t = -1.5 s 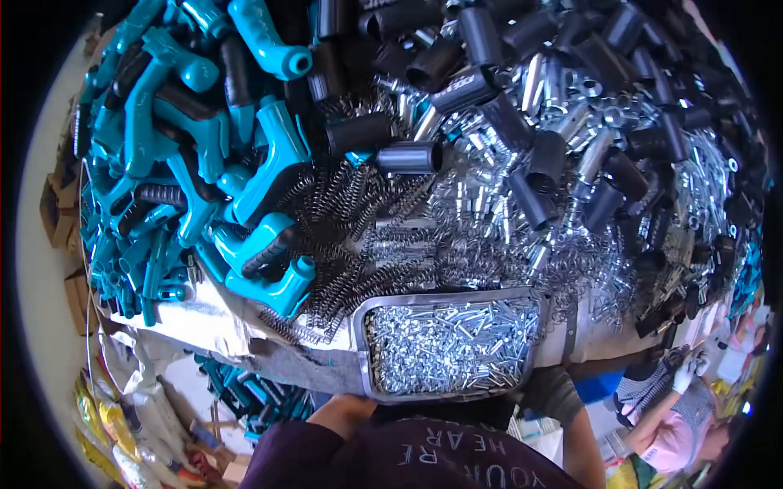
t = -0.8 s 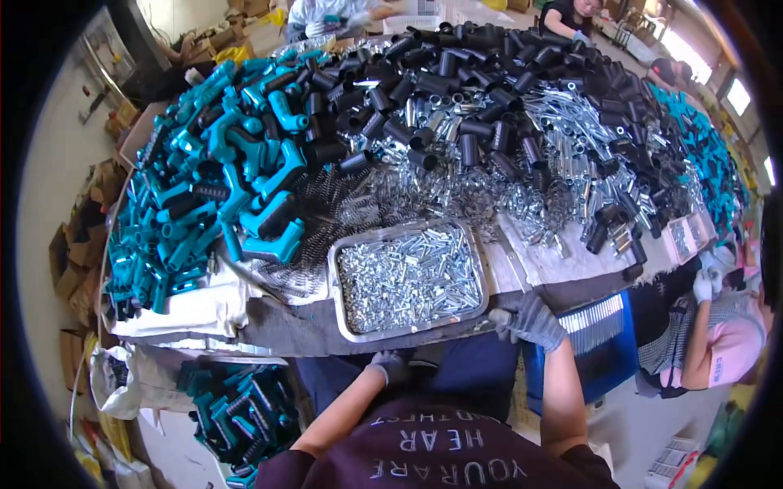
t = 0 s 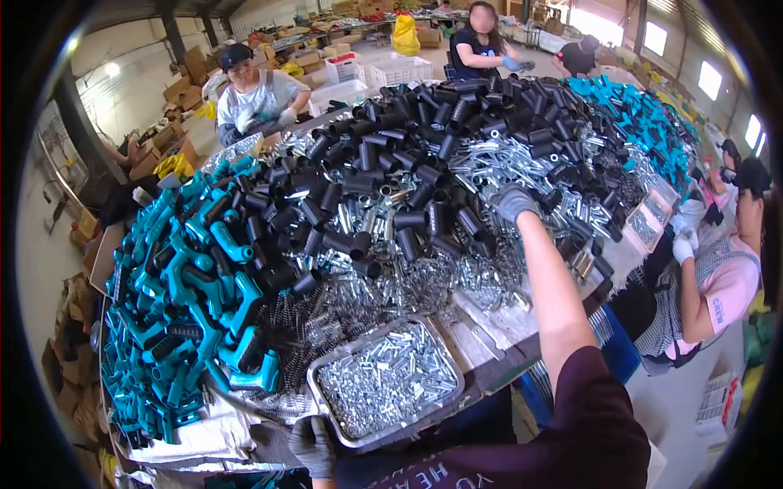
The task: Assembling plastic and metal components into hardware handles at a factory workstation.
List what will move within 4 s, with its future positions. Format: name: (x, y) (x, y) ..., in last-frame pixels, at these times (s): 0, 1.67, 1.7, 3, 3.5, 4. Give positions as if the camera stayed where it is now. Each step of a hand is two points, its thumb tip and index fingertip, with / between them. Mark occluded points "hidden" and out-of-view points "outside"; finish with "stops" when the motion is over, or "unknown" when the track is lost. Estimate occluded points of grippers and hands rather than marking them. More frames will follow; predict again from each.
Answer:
long steel outer tube: hidden (291, 437) (292, 438) (318, 421) (309, 417) (327, 425)
short steel bushing: hidden (375, 403) (379, 399) (337, 395) hidden hidden
left hand: (314, 419)/(319, 425) (272, 429)/(290, 423) (278, 433)/(294, 426) (328, 433)/(312, 414) (312, 423)/(309, 417) (333, 429)/(324, 418)
right hand: (486, 192)/(500, 189) (369, 418)/(365, 393) (375, 412)/(371, 391) (333, 400)/(334, 389) (348, 255)/(350, 246) (372, 384)/(359, 365)

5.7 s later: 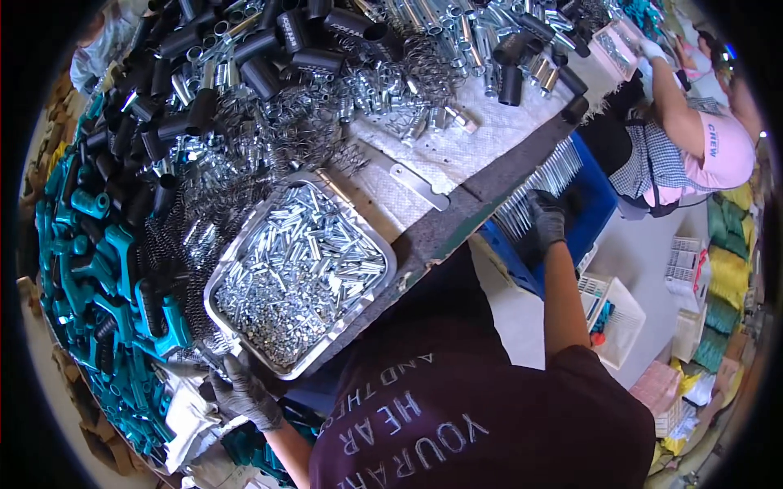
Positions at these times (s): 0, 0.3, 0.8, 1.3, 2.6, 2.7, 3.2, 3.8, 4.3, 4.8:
long steel outer tube: (218, 363) (218, 363) (218, 370) (284, 341) (270, 373) (269, 371) (262, 367) (255, 352) (259, 350) (246, 364)
slotted steel inner tube: hidden hidden hidden (283, 312) (269, 353) (266, 353) (259, 350) (249, 334) (253, 334) (243, 350)
thin steel rod: hidden hidden hidden (290, 274) (270, 325) (264, 326) (254, 322) (243, 320) (247, 319) (237, 334)
teal slotted plastic sleeve: hidden hidden hidden hidden hidden hidden hidden (132, 312) (139, 293) (234, 217)
left hand: (225, 360)/(220, 357) (230, 361)/(222, 357) (229, 366)/(223, 360) (305, 352)/(298, 333) (263, 376)/(287, 377) (264, 376)/(285, 377) (261, 374)/(273, 370) (255, 364)/(265, 357) (258, 361)/(265, 349) (246, 376)/(256, 365)
right hand: (524, 200)/(522, 197) (528, 191)/(532, 187) (546, 185)/(545, 185) (290, 311)/(295, 302) (259, 336)/(262, 310) (255, 338)/(256, 314) (245, 287)/(247, 277) (142, 311)/(131, 299) (135, 282)/(130, 253) (218, 258)/(227, 216)

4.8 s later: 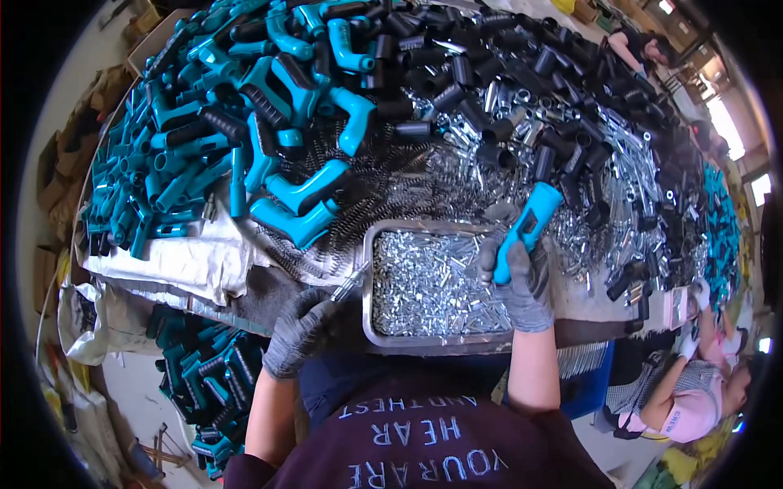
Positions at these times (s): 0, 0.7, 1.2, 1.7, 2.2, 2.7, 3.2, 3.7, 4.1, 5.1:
long steel outer tube: (339, 295) (423, 334) (406, 348) hidden hidden hidden hidden hidden (489, 343) (473, 355)
slotted steel inner tube: (351, 284) (450, 324) hidden hidden hidden hidden hidden hidden hidden hidden
thin steel rod: (363, 269) (476, 313) hidden hidden hidden hidden hidden hidden hidden hidden
teal slotted plastic sleeve: (529, 229) (521, 297) (463, 327) (402, 283) (400, 280) (416, 285) (425, 288) (473, 274) (499, 272) (460, 289)
left hand: (333, 303)/(340, 303) (422, 339)/(414, 343) (411, 325)/(413, 335) (402, 317)/(397, 295) (395, 307)/(390, 287) (412, 315)/(402, 289) (423, 321)/(409, 280) (449, 300)/(438, 281) (423, 296)/(426, 287) (472, 297)/(463, 289)
right hand: (515, 238)/(495, 212) (539, 289)/(540, 268) (486, 313)/(472, 305) (449, 287)/(444, 273) (440, 285)/(443, 283) (426, 302)/(434, 292) (433, 294)/(447, 283) (488, 281)/(463, 258) (526, 273)/(485, 261) (480, 306)/(457, 276)

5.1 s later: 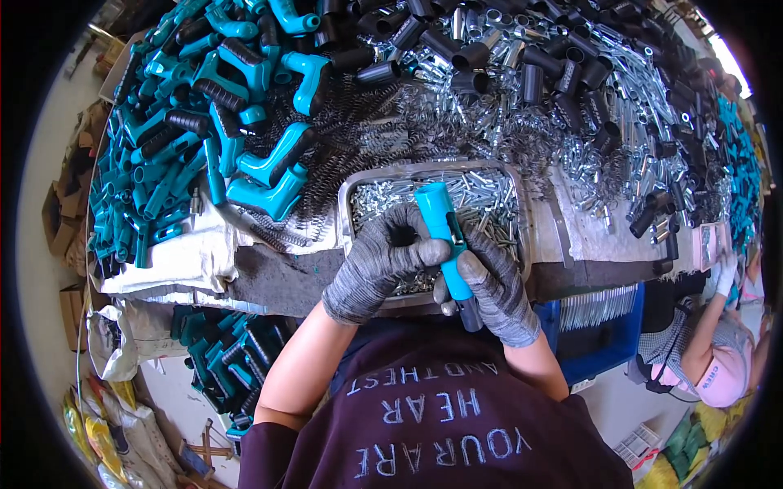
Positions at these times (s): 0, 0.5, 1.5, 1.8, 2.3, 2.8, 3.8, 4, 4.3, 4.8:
long steel outer tube: (469, 313) (492, 308) (467, 332) (478, 320) (492, 303) (487, 323) (488, 330) (485, 324) (492, 322) hidden
teal slotted plastic sleeve: (444, 238) (483, 234) (464, 239) (519, 223) (518, 216) (473, 235) (479, 274) (468, 255) (473, 251) (453, 255)
black plastic grip sleeve: (378, 75) (378, 75) (378, 75) (378, 75) (387, 106) (402, 162) (475, 231) (464, 229) (468, 227) (448, 240)
left hand: (452, 246)/(444, 237) (409, 265)/(406, 254) (448, 242)/(434, 227) (497, 293)/(477, 236) (387, 78)/(379, 52) (375, 122)/(439, 130) (468, 225)/(464, 183) (367, 159)/(367, 151) (330, 120)/(328, 109) (406, 183)/(413, 183)
right hand: (465, 256)/(443, 223) (492, 234)/(466, 225) (493, 227)/(437, 251) (552, 228)/(505, 210) (547, 219)/(504, 208) (498, 239)/(445, 250) (495, 242)/(448, 250) (475, 240)/(445, 239) (479, 241)/(451, 248) (447, 265)/(439, 247)

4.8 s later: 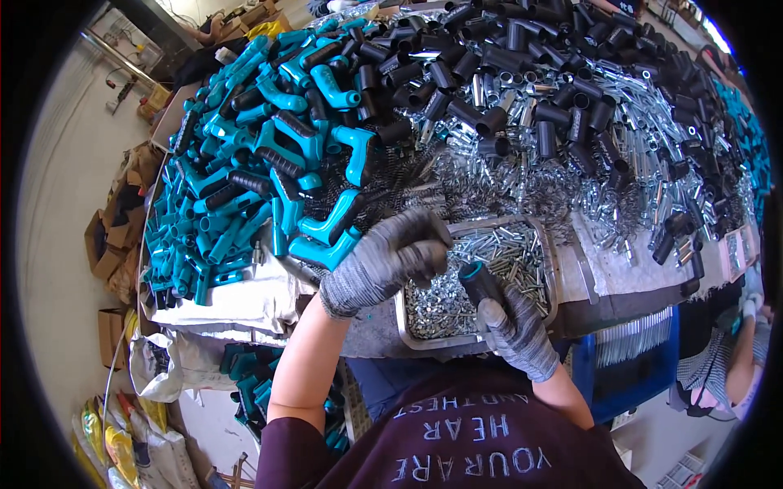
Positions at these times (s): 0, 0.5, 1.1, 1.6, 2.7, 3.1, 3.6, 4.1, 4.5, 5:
long steel outer tube: hidden hidden hidden hidden hidden hidden hidden (529, 357) (524, 370) (544, 325)
teal slotted plastic sleeve: (486, 300) (487, 287) (494, 298) (489, 319) (472, 347) (482, 362) (505, 325) (502, 309) (510, 319) (507, 294)
black plastic grip sleeve: (481, 287) (482, 275) (486, 290) (475, 302) (456, 319) (458, 340) (487, 293) (488, 276) (502, 286) (492, 270)
teal and black pistol-grip handle: (356, 145) (342, 137) (397, 211) (416, 237) (378, 220) (388, 260) (441, 216) (446, 214) (469, 189) (495, 161)
left hand: (443, 242)/(449, 242) (371, 157)/(346, 129) (399, 234)/(396, 206) (441, 261)/(418, 232) (350, 195)/(362, 225) (375, 176)/(418, 169) (392, 171)/(429, 183) (390, 187)/(424, 190) (405, 196)/(400, 169) (493, 157)/(505, 132)
right hand: (479, 307)/(475, 294) (482, 290)/(478, 281) (484, 307)/(488, 275) (470, 318)/(469, 299) (487, 307)/(425, 339) (482, 338)/(434, 346) (495, 323)/(453, 314) (488, 303)/(459, 313) (531, 283)/(462, 299) (480, 302)/(481, 276)

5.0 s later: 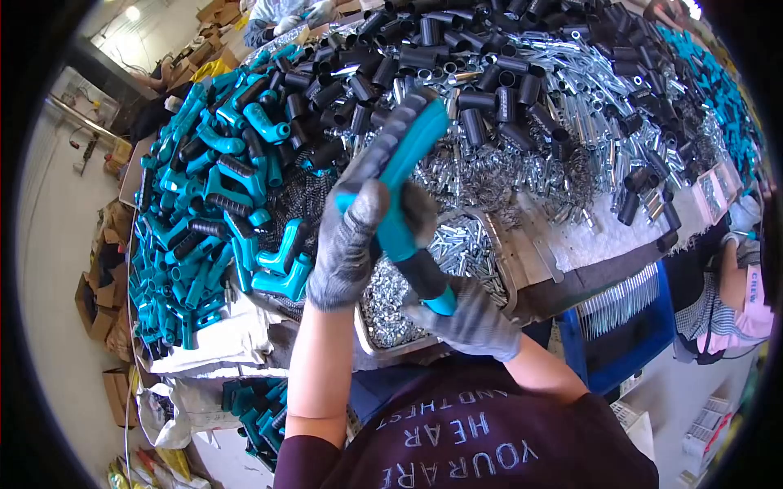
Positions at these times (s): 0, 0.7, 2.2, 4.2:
long steel outer tube: (489, 317) (504, 261) (463, 314) (468, 336)
teal slotted plastic sleeve: (437, 296) (568, 273) (539, 309) (538, 291)
black plastic grip sleeve: (422, 274) (595, 278) (571, 304) (569, 270)
teal and black pistol-grip handle: (385, 171) (637, 268) (637, 288) (625, 237)
left hand: (370, 172)/(403, 136) (388, 200)/(385, 190) (418, 348)/(415, 320) (466, 375)/(448, 366)
right hand: (422, 305)/(417, 280) (520, 276)/(501, 246) (471, 323)/(463, 303) (479, 314)/(488, 306)

